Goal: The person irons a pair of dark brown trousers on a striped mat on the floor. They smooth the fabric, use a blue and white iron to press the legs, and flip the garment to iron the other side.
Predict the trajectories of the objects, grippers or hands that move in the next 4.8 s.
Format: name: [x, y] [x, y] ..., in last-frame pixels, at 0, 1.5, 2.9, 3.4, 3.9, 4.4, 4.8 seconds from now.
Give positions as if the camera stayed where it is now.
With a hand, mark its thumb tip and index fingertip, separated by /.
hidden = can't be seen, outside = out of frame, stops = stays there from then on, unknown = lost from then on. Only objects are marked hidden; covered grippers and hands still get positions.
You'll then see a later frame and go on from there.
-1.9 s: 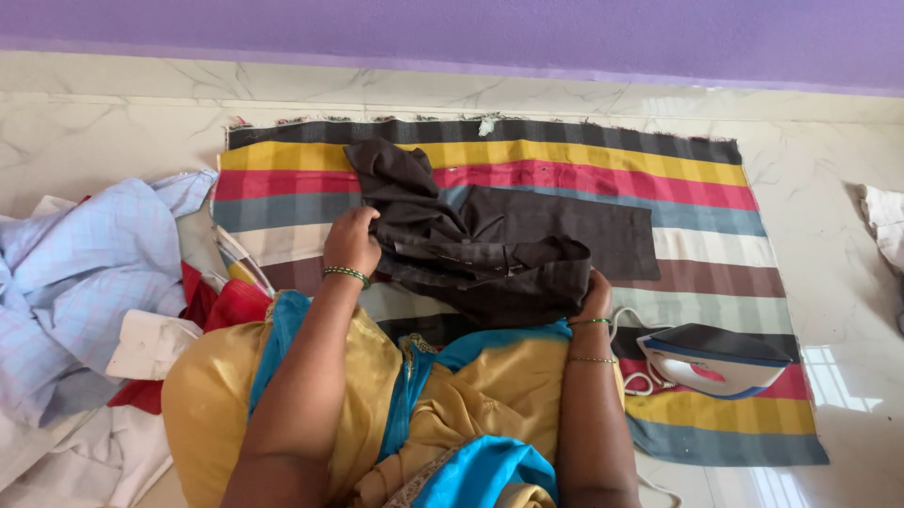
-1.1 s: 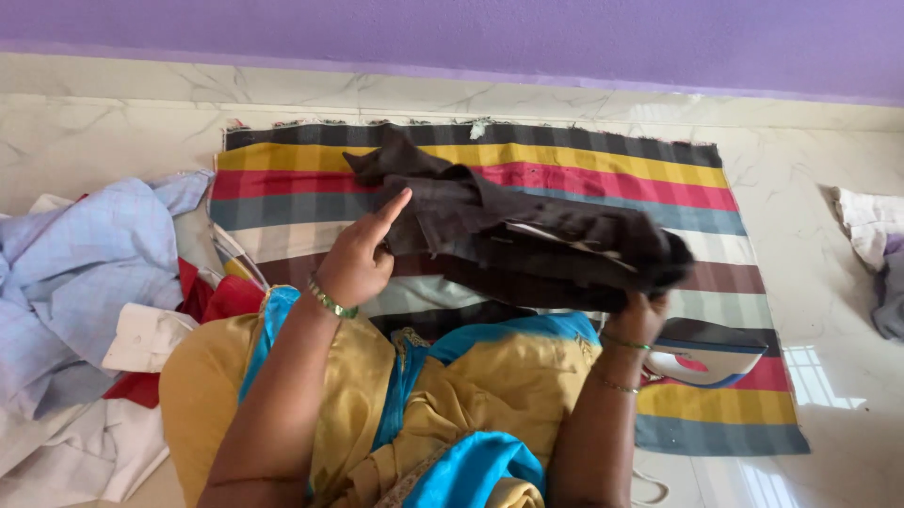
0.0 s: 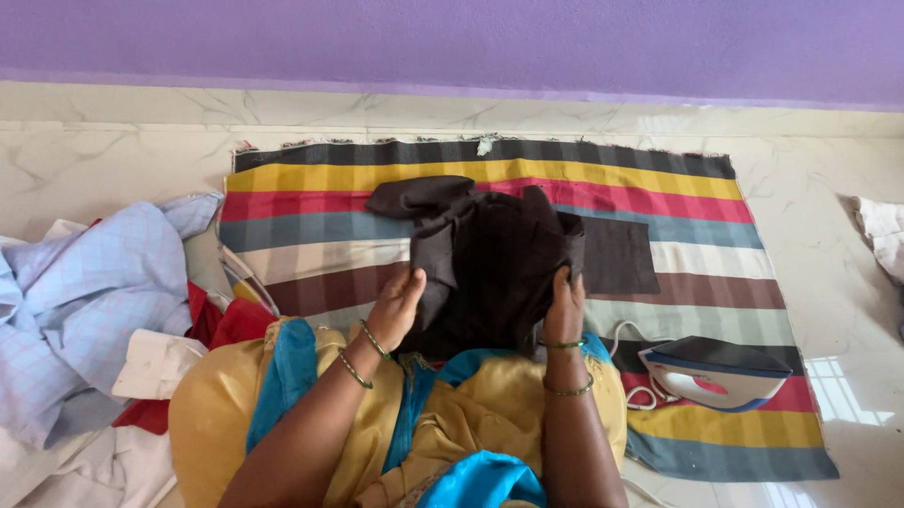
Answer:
dark brown trousers: [494, 261] [365, 233] [276, 224] [340, 185] [444, 237] [444, 244] [438, 247]
left hand: [422, 274]/[428, 284] [185, 240]/[219, 197] [96, 257]/[114, 210] [144, 236]/[175, 203] [237, 231]/[269, 214] [248, 224]/[273, 212] [241, 227]/[268, 213]
right hand: [560, 271]/[553, 260] [437, 301]/[454, 261] [409, 262]/[405, 228] [547, 153]/[536, 137] [584, 245]/[580, 243] [593, 267]/[589, 276] [607, 271]/[602, 281]

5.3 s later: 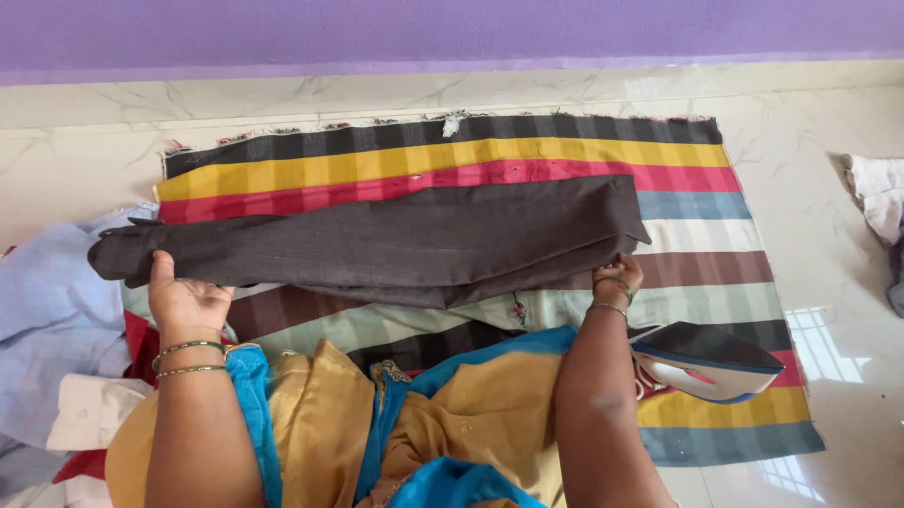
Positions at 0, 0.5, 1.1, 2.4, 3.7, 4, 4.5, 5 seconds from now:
left hand: [156, 251]/[189, 231] [157, 253]/[190, 233] [159, 252]/[191, 233] [157, 254]/[189, 236] [158, 249]/[188, 231] [156, 251]/[186, 234] [156, 254]/[187, 236] [176, 251]/[202, 244]
right hand: [626, 252]/[627, 248] [628, 250]/[651, 216] [600, 249]/[612, 244] [654, 251]/[644, 247] [657, 262]/[672, 263] [646, 261]/[648, 261] [676, 232]/[665, 236] [650, 206]/[647, 215]

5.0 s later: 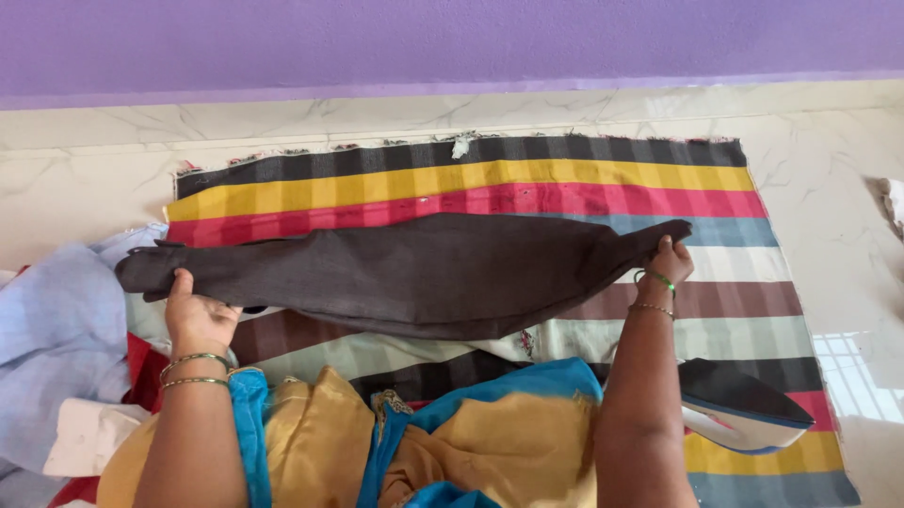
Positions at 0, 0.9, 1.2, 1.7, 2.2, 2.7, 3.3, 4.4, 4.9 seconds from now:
dark brown trousers: [410, 274] [442, 258] [438, 244] [439, 265] [440, 259] stops
left hand: [179, 268]/[206, 260] [225, 269]/[239, 279] [201, 238]/[210, 235] [240, 285]/[168, 303] [394, 279]/[389, 253] [385, 275]/[375, 249] stops
right hand: [669, 230]/[666, 239] [721, 289]/[714, 288] [746, 251]/[756, 246] [690, 283]/[728, 289] [535, 257]/[543, 232] [644, 278]/[665, 273] [695, 291]/[718, 298] [709, 276]/[741, 254] [699, 301]/[720, 298]

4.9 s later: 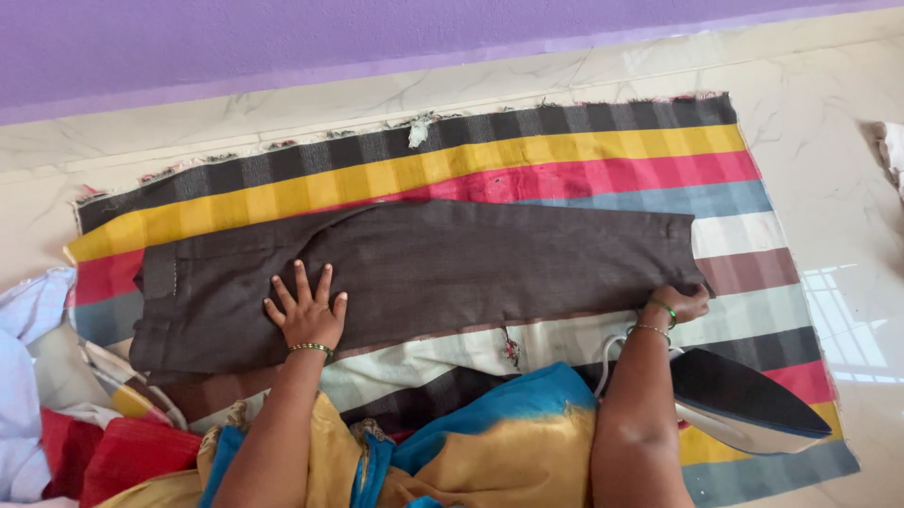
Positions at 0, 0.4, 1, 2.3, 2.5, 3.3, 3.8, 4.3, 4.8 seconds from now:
dark brown trousers: [410, 271] [410, 274] [410, 274] [365, 273] stops
left hand: [343, 295]/[327, 267] [343, 295]/[327, 266] [324, 288]/[311, 264] [92, 281]/[7, 292] [244, 242]/[200, 211] [377, 280]/[366, 249] [383, 309]/[376, 276] [386, 329]/[374, 297] [386, 345]/[376, 311]
right hand: [682, 286]/[703, 281] [547, 244]/[561, 223] [544, 245]/[557, 221] [619, 259]/[639, 250] [620, 258]/[640, 249] [617, 265]/[636, 257] [554, 249]/[571, 231] [537, 267]/[546, 256] [758, 461]/[804, 464]

